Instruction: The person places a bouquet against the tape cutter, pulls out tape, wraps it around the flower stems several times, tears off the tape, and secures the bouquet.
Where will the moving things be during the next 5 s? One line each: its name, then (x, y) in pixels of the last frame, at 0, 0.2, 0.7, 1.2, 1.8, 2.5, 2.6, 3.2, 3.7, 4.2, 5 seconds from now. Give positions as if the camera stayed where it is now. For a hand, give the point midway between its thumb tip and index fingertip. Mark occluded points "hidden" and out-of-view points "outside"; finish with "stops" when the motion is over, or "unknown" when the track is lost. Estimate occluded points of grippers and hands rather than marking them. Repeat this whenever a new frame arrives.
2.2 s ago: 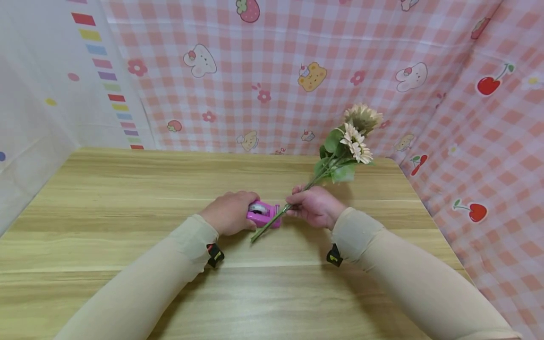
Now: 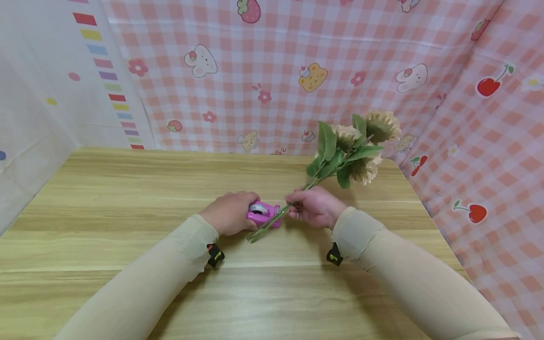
bouquet of artificial flowers: (337, 162) (337, 162) (338, 166) (338, 168) (335, 174) stops

